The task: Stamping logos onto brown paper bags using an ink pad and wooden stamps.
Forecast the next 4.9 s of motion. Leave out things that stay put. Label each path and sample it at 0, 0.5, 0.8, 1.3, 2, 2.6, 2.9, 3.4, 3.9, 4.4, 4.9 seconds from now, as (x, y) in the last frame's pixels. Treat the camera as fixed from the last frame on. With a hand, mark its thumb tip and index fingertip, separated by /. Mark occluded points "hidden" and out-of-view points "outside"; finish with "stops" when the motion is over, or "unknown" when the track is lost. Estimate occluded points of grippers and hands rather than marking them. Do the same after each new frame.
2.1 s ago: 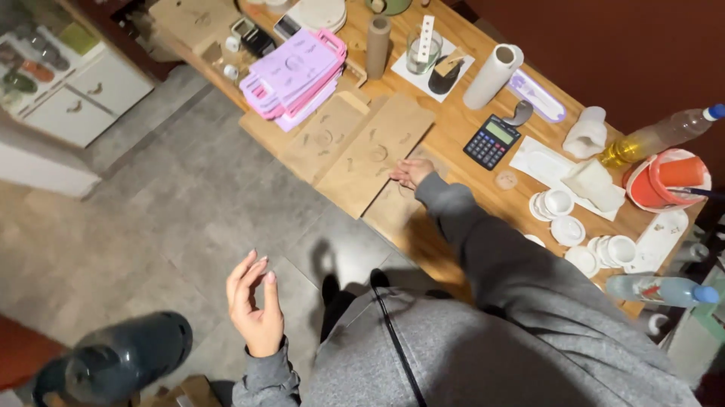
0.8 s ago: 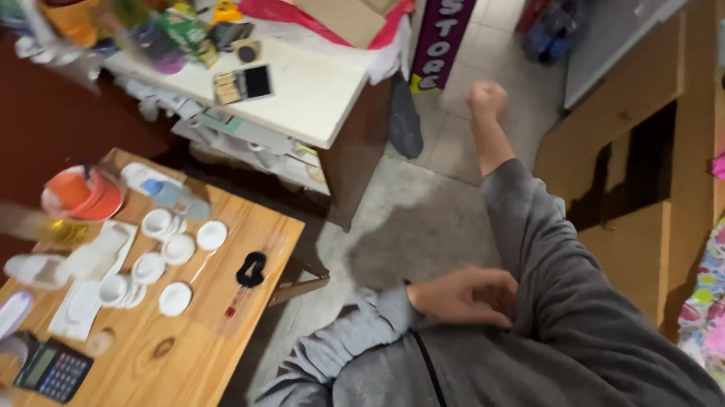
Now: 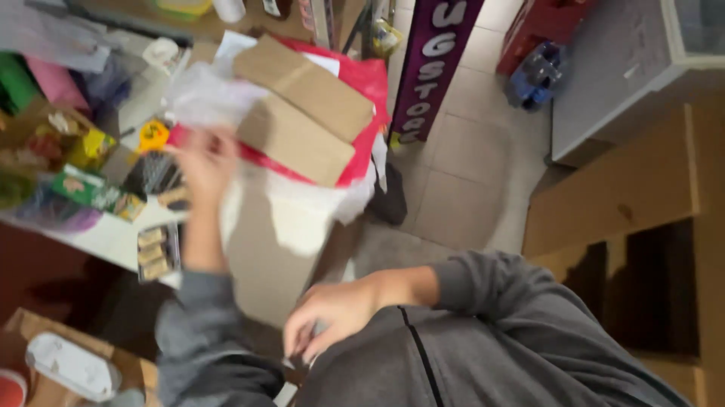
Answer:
brown paper bag: (308, 86) (308, 86) (308, 86) (308, 86) (294, 85) (261, 184) (253, 270) (252, 275) (250, 278) (250, 276) (246, 280)
small wooden stamp: (156, 268) (156, 268) (156, 268) (156, 268) (156, 268) (156, 268) (156, 268) (141, 267) (167, 240) (181, 260) (181, 241)
left hand: (222, 136)/(224, 136) (302, 253)/(298, 251) (327, 245)/(323, 244) (333, 234)/(330, 235) (338, 231)/(333, 230) (298, 254)/(270, 228) (247, 293)/(231, 309) (270, 287)/(205, 326) (277, 280)/(222, 311) (280, 275)/(224, 310) (276, 284)/(215, 316)
right hand: (311, 357)/(296, 353) (364, 136)/(344, 115) (353, 135)/(334, 119) (355, 130)/(340, 119) (350, 122)/(346, 118) (369, 172)/(369, 176) (323, 220)/(327, 221) (166, 262)/(156, 261) (183, 238)/(173, 236) (200, 254)/(201, 253) (195, 236)/(194, 238)

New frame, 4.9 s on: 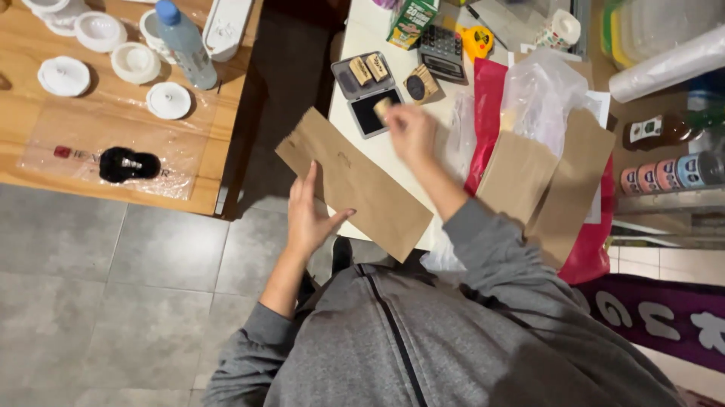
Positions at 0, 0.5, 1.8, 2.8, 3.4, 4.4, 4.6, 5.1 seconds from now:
small wooden stamp: (384, 109) (377, 180) (345, 79) stops
small wooden stamp: (360, 70) (360, 70) (360, 70) (360, 70) (360, 70) (360, 70) (368, 72) (386, 113)
small wooden stamp: (376, 66) (376, 66) (379, 80) (372, 124) (391, 160) (377, 57) (377, 66) (377, 66)
left hand: (354, 214)/(314, 160) (350, 204)/(312, 152) (347, 201)/(308, 152) (362, 219)/(306, 151) (355, 219)/(284, 171) (313, 178)/(312, 163) (311, 176)/(312, 164) (309, 178)/(304, 159)
right hand: (386, 117)/(385, 117) (391, 187)/(391, 186) (378, 90)/(380, 86) (380, 132)/(380, 137) (395, 168)/(391, 167) (362, 73)/(364, 65) (369, 81)/(370, 70) (386, 123)/(385, 118)

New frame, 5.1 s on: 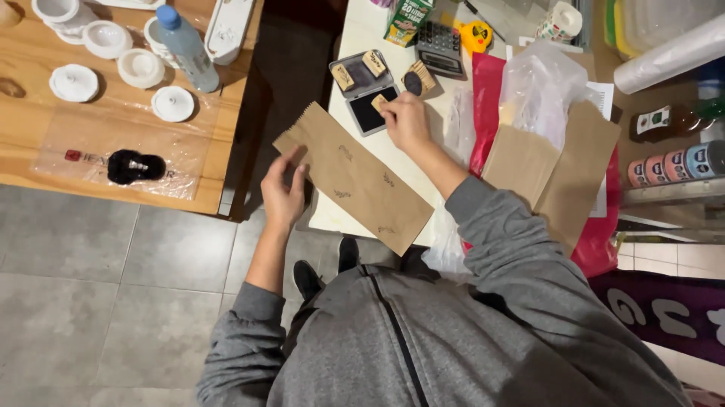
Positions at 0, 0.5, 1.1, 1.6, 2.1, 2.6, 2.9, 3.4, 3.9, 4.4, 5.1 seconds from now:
brown paper bag: (355, 177) (373, 187) (329, 175) (312, 168) (323, 174) (333, 177) (336, 174) (339, 176) (343, 170) (311, 238) outside
small wooden stamp: (381, 104) (340, 161) (376, 96) (384, 179) (350, 66) (357, 77) stops
large square wooden stamp: (418, 79) (418, 79) (418, 79) (418, 79) (418, 79) (411, 82) (387, 90) (376, 98) (361, 185) (427, 98) (466, 113)
left hand: (305, 167)/(299, 148) (320, 165)/(324, 150) (268, 167)/(263, 147) (246, 173)/(234, 155) (262, 178)/(253, 159) (270, 178)/(263, 160) (276, 174)/(269, 156) (286, 172)/(278, 153) (293, 169)/(293, 155) (239, 237)/(249, 250) outside
right hand: (381, 115)/(380, 110) (346, 169)/(340, 168) (378, 106)/(377, 102) (387, 188)/(384, 185) (350, 78)/(351, 75) (407, 79)/(413, 79) (386, 91)/(400, 71) (367, 110)/(376, 91) (349, 197)/(354, 179) (431, 86)/(432, 88) (257, 146)/(257, 143)

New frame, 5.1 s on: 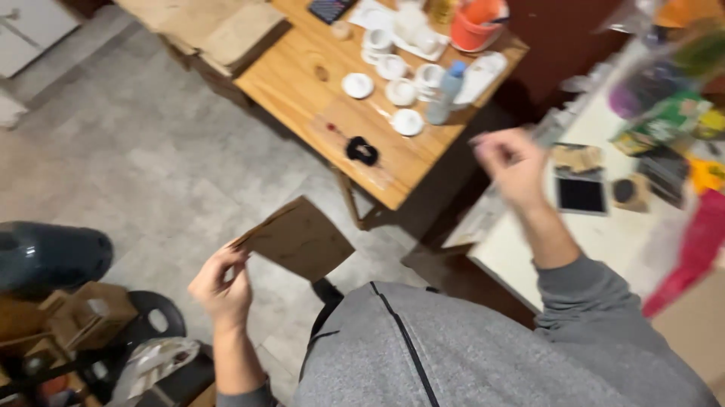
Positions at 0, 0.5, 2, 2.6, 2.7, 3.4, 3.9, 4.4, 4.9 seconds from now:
brown paper bag: (297, 237) (214, 117) outside hidden hidden hidden hidden hidden hidden
left hand: (239, 248)/(246, 261) (193, 131)/(195, 136) (240, 63)/(239, 58) (394, 263)/(402, 266) (433, 289)/(441, 292) (586, 371)/(592, 374) (606, 396)/(609, 391) outside outside
right hand: (477, 148)/(480, 147) (287, 144)/(280, 143) (270, 171)/(279, 175) (351, 341)/(357, 340) (376, 361)/(381, 358) outside outside outside outside

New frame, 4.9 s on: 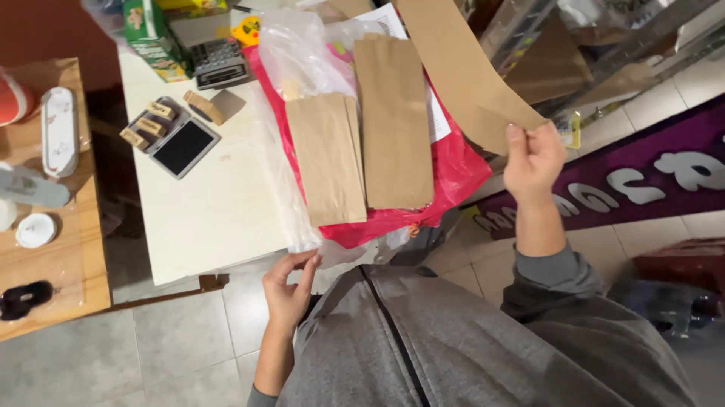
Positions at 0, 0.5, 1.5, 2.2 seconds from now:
brown paper bag: (467, 74) (195, 200) (198, 220) (196, 217)
small wooden stamp: (149, 127) (145, 125) (137, 123) (163, 136)
left hand: (319, 257)/(318, 253) (209, 216)/(212, 208) (202, 241)/(160, 221) (205, 239)/(156, 216)
right hand: (505, 120)/(513, 135) (301, 268)/(284, 264) (179, 128)/(180, 122) (208, 140)/(204, 134)

